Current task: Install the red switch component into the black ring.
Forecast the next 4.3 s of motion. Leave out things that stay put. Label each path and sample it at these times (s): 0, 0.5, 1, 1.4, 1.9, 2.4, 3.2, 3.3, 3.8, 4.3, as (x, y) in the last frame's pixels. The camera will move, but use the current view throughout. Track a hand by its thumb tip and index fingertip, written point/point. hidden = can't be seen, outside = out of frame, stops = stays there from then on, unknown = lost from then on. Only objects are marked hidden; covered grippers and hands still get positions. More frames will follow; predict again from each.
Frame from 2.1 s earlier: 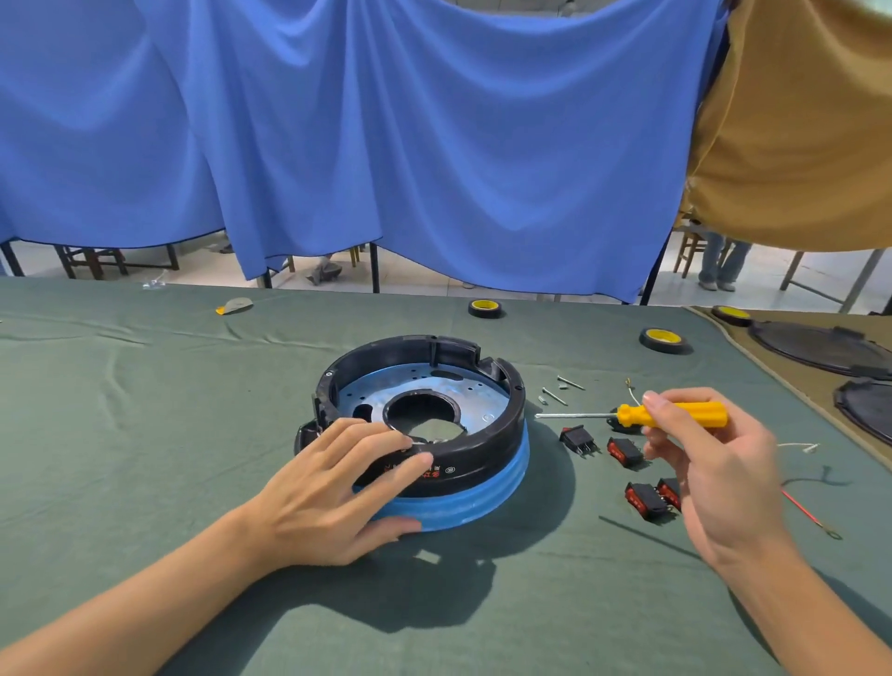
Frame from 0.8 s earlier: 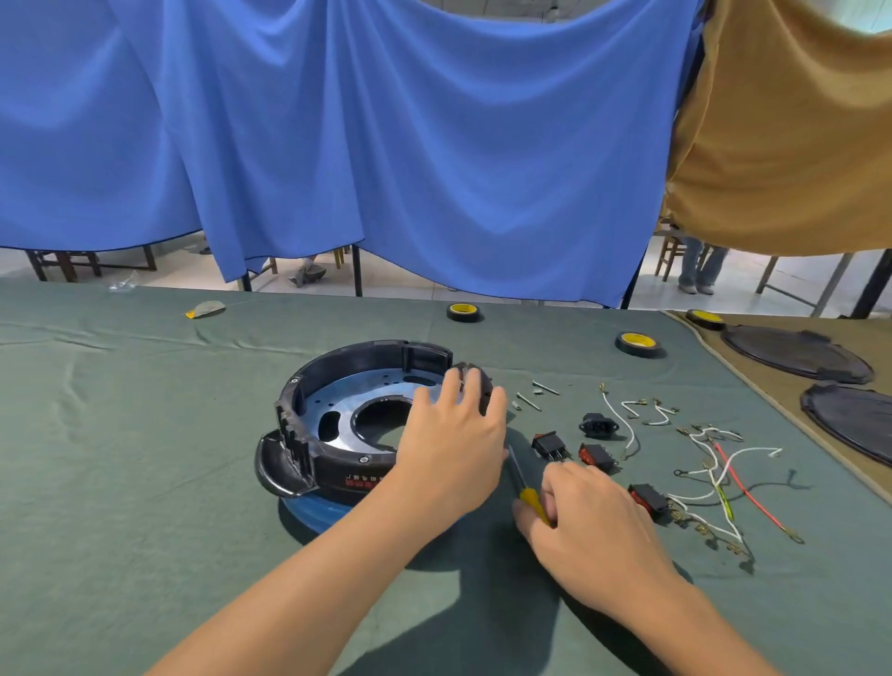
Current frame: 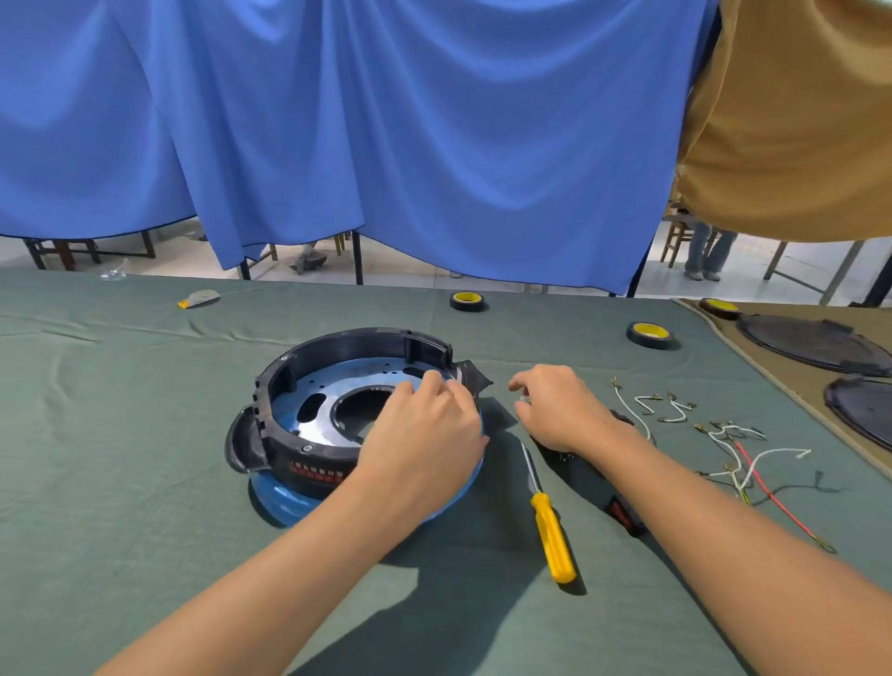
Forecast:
black ring housing with blue metal plate: (361, 424) (365, 389) (365, 387) (363, 388) (363, 388) (361, 387) (370, 388) (369, 386) (370, 376) (373, 369)
small silver nut: (503, 392) (481, 380) (458, 366) hidden hidden hidden hidden hidden hidden hidden
left hand: (487, 421)/(448, 397) (438, 387)/(403, 403) (433, 385)/(409, 388) (428, 380)/(393, 386) (424, 379)/(397, 393) (433, 384)/(406, 376) (438, 440)/(402, 379) (434, 435)/(401, 374) (443, 423)/(413, 346) (400, 426)/(387, 340)
right hand: (518, 396)/(507, 380) (523, 402)/(514, 397) (472, 361)/(456, 359) (431, 374)/(422, 367) (430, 375)/(420, 368) (450, 379)/(419, 380) (459, 390)/(464, 382) (458, 388)/(465, 380) (457, 389)/(441, 387) (452, 380)/(441, 369)

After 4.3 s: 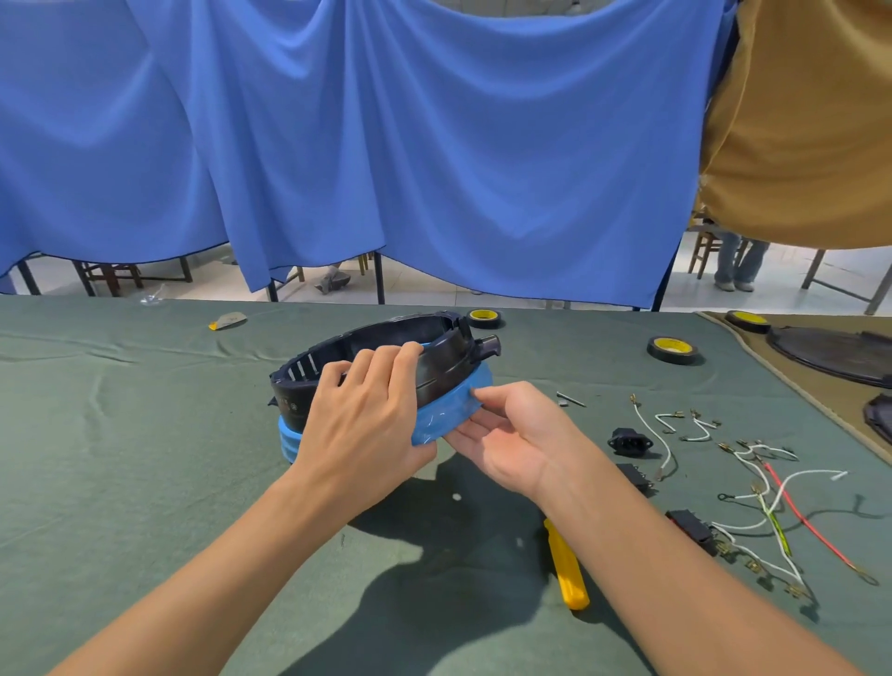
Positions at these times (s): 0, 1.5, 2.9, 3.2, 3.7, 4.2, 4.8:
black ring housing with blue metal plate: (385, 387) (353, 366) (457, 395) stops
long silver screw: (562, 404) hidden (401, 345) (379, 357) (376, 363) hidden hidden
left hand: (411, 444)/(398, 360) (278, 313)/(276, 334) (380, 348)/(390, 394) (362, 337)/(393, 395) (361, 341)/(393, 392) (367, 351)/(392, 394) (367, 350)/(391, 393)
right hand: (463, 398)/(452, 388) (549, 403)/(534, 402) (402, 324)/(393, 324) (380, 333)/(375, 335) (372, 346)/(366, 347) (366, 357)/(368, 360) (366, 355)/(364, 356)

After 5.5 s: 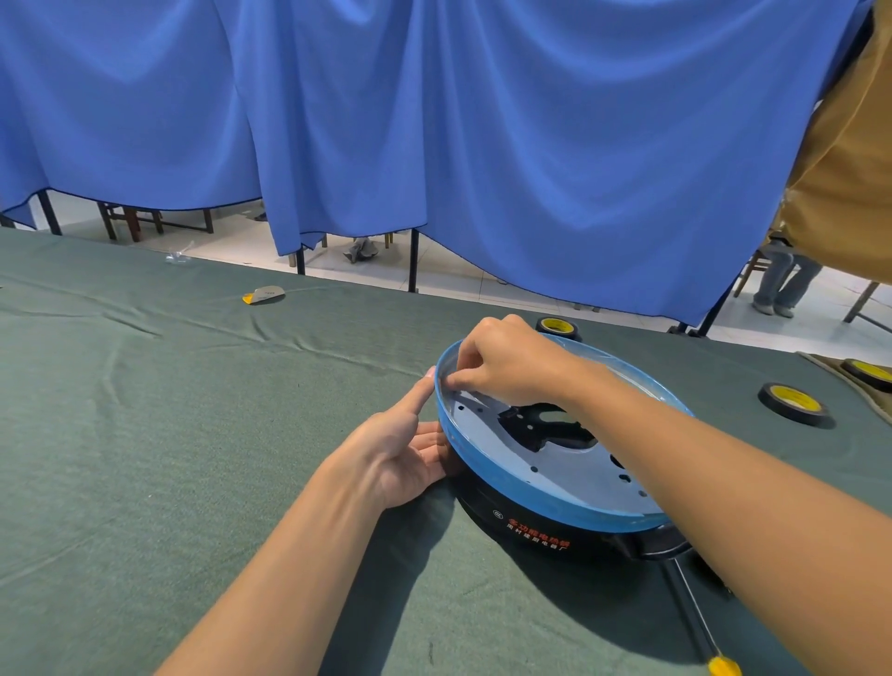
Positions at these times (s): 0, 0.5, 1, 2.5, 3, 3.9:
black ring housing with blue metal plate: (562, 445) (564, 446) (571, 458) (614, 589) stops
yellow-handled screwdriver: (721, 661) (721, 661) (721, 661) (573, 358) (534, 355) (512, 381)
left hand: (451, 372)/(469, 426) (449, 371)/(470, 426) (469, 397)/(447, 441) (499, 413)/(496, 461) (495, 409)/(498, 465) (496, 409)/(490, 466)
right hand: (440, 378)/(452, 385) (446, 382)/(443, 382) (562, 378)/(609, 416) (573, 298)/(605, 342) (518, 304)/(550, 335) (502, 391)/(500, 398)

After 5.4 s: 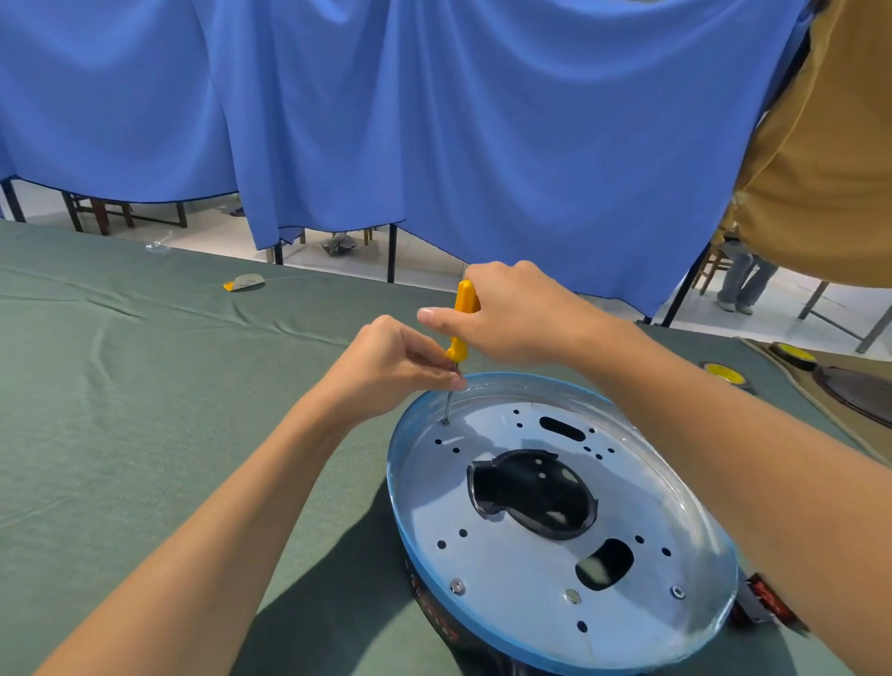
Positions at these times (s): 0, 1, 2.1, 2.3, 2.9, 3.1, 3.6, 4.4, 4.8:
yellow-handled screwdriver: (459, 346) (466, 350) (460, 351) (456, 348) (466, 352) (460, 349) (461, 353) (474, 358) (455, 363)
left hand: (463, 384)/(466, 377) (463, 397)/(446, 403) (462, 395)/(464, 394) (457, 395)/(466, 403) (466, 392)/(457, 390) (461, 387)/(465, 397) (469, 394)/(466, 395) (467, 398)/(468, 399) (457, 395)/(462, 395)
right hand: (418, 312)/(467, 321) (443, 347)/(466, 332) (428, 323)/(472, 317) (438, 335)/(444, 323) (440, 323)/(475, 324) (450, 332)/(455, 323) (440, 318)/(463, 311) (454, 347)/(487, 349) (454, 350)/(468, 344)

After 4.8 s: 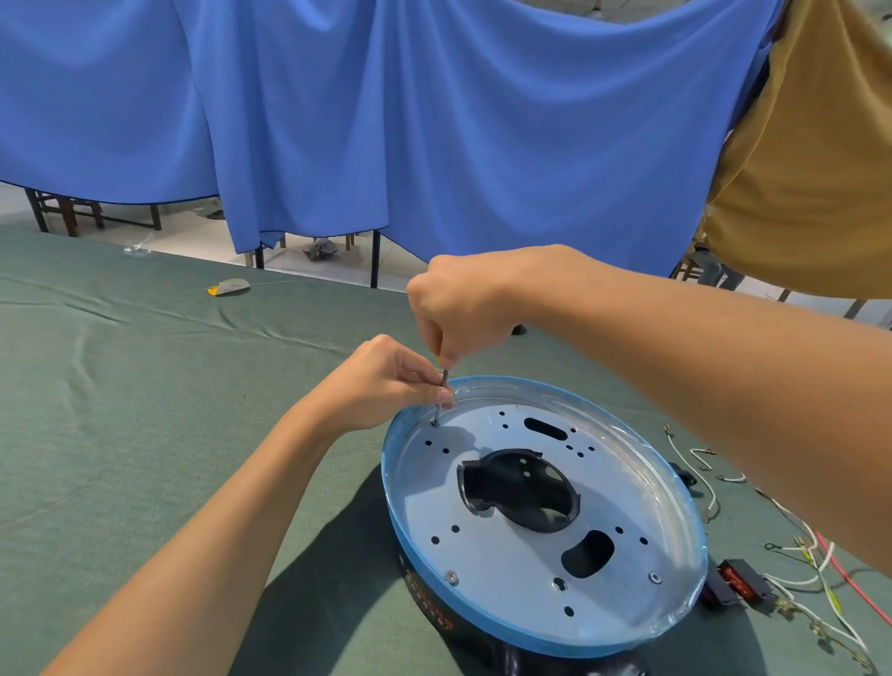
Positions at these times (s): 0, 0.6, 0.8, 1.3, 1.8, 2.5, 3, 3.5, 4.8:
right hand: (445, 354)/(459, 348) (446, 335)/(462, 352) (442, 365)/(445, 355) (443, 343)/(453, 352) (447, 363)/(473, 349) (433, 357)/(457, 351) (437, 337)/(452, 351) (435, 352)/(460, 355) (431, 338)/(455, 346)

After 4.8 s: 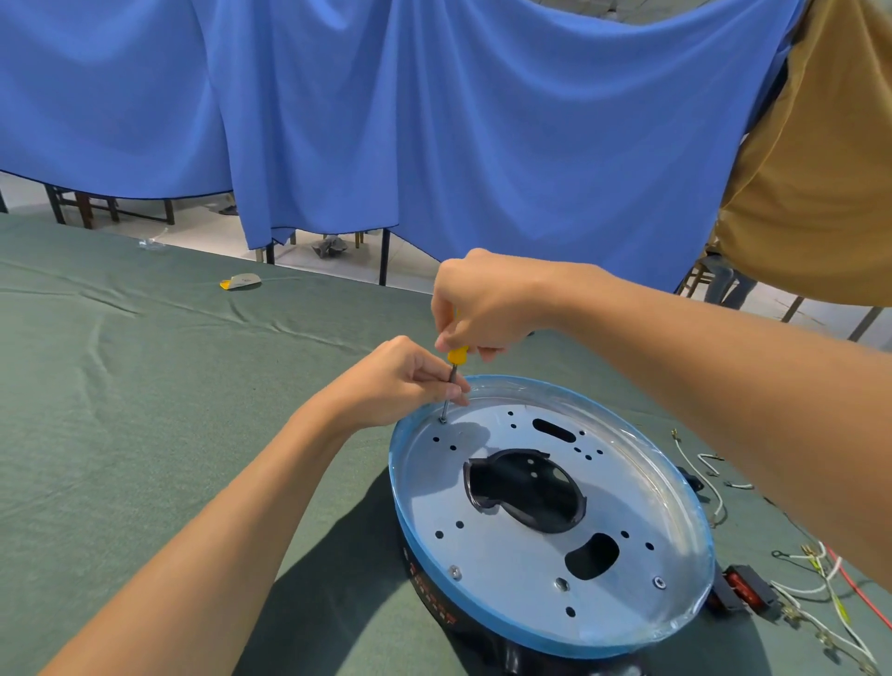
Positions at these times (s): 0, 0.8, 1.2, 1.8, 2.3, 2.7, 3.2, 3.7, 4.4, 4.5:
right hand: (440, 337)/(463, 345) (441, 330)/(472, 335) (436, 318)/(473, 327) (444, 340)/(458, 337) (438, 341)/(473, 334) (432, 335)/(467, 327) (434, 332)/(452, 326) (423, 329)/(468, 331) (432, 335)/(474, 338) (436, 357)/(457, 341)

